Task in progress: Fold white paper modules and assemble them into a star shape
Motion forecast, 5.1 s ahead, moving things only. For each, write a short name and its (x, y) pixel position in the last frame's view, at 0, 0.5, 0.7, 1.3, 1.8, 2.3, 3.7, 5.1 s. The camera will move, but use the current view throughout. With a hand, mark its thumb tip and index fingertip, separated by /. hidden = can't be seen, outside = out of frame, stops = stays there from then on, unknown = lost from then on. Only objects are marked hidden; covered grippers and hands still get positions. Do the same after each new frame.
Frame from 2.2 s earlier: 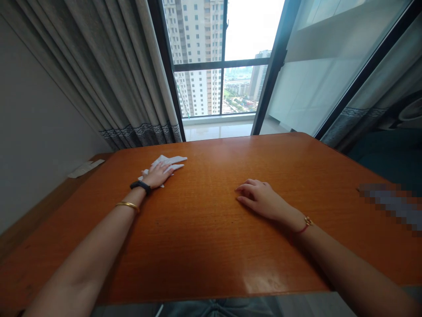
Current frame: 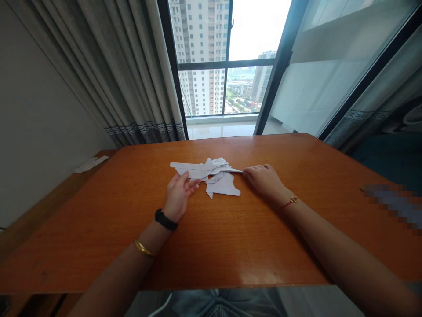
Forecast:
stack of long white paper boats: (191, 170) (217, 182) (218, 181) (198, 175) (173, 165) (216, 179) (216, 191) (221, 194)
left hand: (190, 173)/(185, 176) (214, 185)/(214, 180) (221, 192)/(219, 181) (201, 179)/(199, 176) (178, 169)/(175, 167) (208, 182)/(205, 177) (229, 210)/(220, 180) (217, 198)/(209, 179)
right hand: (247, 173)/(246, 176) (237, 179)/(238, 182) (233, 180)/(235, 183) (225, 178)/(226, 174) (207, 171)/(203, 171) (233, 180)/(233, 182) (229, 190)/(230, 187) (233, 194)/(236, 192)

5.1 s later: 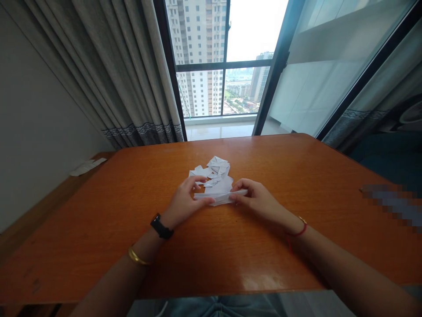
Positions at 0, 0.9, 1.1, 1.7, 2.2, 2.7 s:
left hand: (215, 201)/(207, 182) (214, 206)/(211, 209) (215, 200)/(212, 200) (213, 196)/(212, 196) (212, 202)/(211, 202) (214, 202)/(219, 196)
right hand: (232, 197)/(234, 195) (231, 202)/(230, 204) (234, 195)/(234, 198) (233, 190)/(235, 189) (233, 200)/(232, 201) (228, 203)/(221, 198)

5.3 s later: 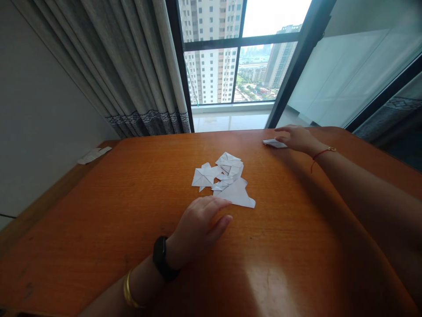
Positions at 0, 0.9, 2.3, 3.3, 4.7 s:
stack of long white paper boats: (275, 144) (287, 148) stops
stack of white paper airplanes: (235, 194) (217, 181) (224, 196) (189, 177) (175, 172)
folded white paper square: (228, 160) (228, 160) hidden (230, 177) (251, 163)
folded white paper square: (233, 170) (233, 170) hidden (233, 186) hidden
left hand: (227, 218)/(232, 207) (210, 189)/(208, 196) (223, 205)/(227, 190) (199, 187)/(197, 177) (187, 181)/(182, 173)
right hand: (276, 136)/(277, 132) (244, 179)/(245, 177) (231, 190)/(240, 188) (237, 185)/(243, 188) (208, 174)/(215, 167)

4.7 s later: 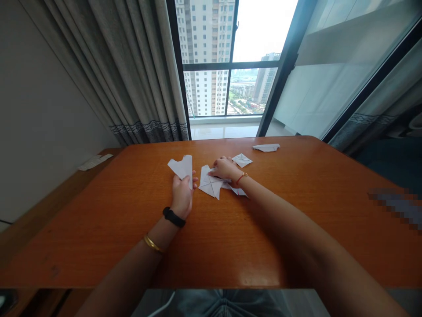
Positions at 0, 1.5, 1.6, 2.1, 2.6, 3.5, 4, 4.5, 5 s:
stack of white paper airplanes: (183, 169) (223, 184) (224, 183) (231, 194) (235, 194) (228, 187) (226, 187) stops
left hand: (192, 176)/(188, 170) (221, 182)/(224, 186) (222, 185)/(224, 187) (223, 194)/(232, 194) (229, 195)/(233, 200) (230, 199)/(227, 185) (221, 191)/(218, 183) (223, 191)/(219, 185) (226, 198)/(224, 192)
right hand: (208, 174)/(214, 168) (236, 177)/(237, 176) (238, 177)/(239, 176) (249, 184)/(253, 187) (243, 178)/(241, 178) (229, 190)/(229, 189) (226, 196)/(227, 194) (232, 185)/(231, 189) (229, 191)/(227, 196)

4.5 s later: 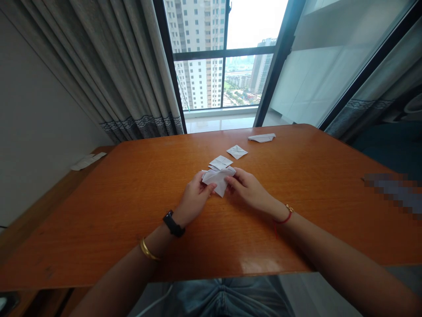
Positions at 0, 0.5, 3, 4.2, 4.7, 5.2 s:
stack of white paper airplanes: (219, 180) (217, 180) (274, 145) stops
stack of white paper butterflies: hidden hidden (236, 180) (216, 172) (221, 177) (184, 161)
left hand: (216, 183)/(213, 178) (220, 190)/(218, 185) (217, 187)/(218, 190) (210, 176)/(207, 170) (225, 187)/(223, 179) (191, 168)/(189, 166)
right hand: (225, 178)/(225, 181) (223, 184)/(222, 188) (235, 185)/(241, 176) (228, 175)/(227, 177) (225, 180)/(232, 185) (220, 174)/(220, 174)

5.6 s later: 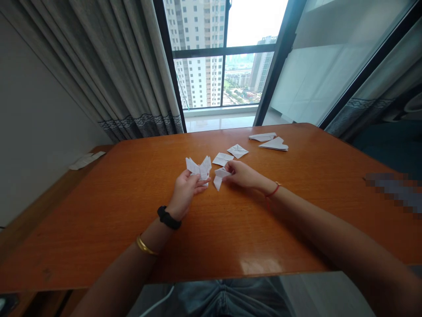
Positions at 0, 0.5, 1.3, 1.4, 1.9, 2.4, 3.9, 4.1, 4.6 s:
stack of white paper butterflies: (199, 169) (232, 200) (222, 180) (223, 180) (219, 186) (220, 184) (221, 189) (222, 184) (220, 181)
left hand: (202, 175)/(202, 170) (230, 202)/(230, 203) (224, 187)/(223, 184) (224, 189)/(222, 182) (219, 191)/(217, 184) (220, 191)/(217, 181) (219, 189)/(220, 188) (222, 190)/(218, 187) (222, 187)/(217, 191)
right hand: (223, 180)/(226, 175) (236, 199)/(232, 198) (222, 184)/(226, 183) (223, 184)/(227, 184) (222, 191)/(222, 190) (224, 188)/(227, 191) (227, 184)/(229, 187) (228, 180)/(231, 182) (221, 184)/(224, 182)

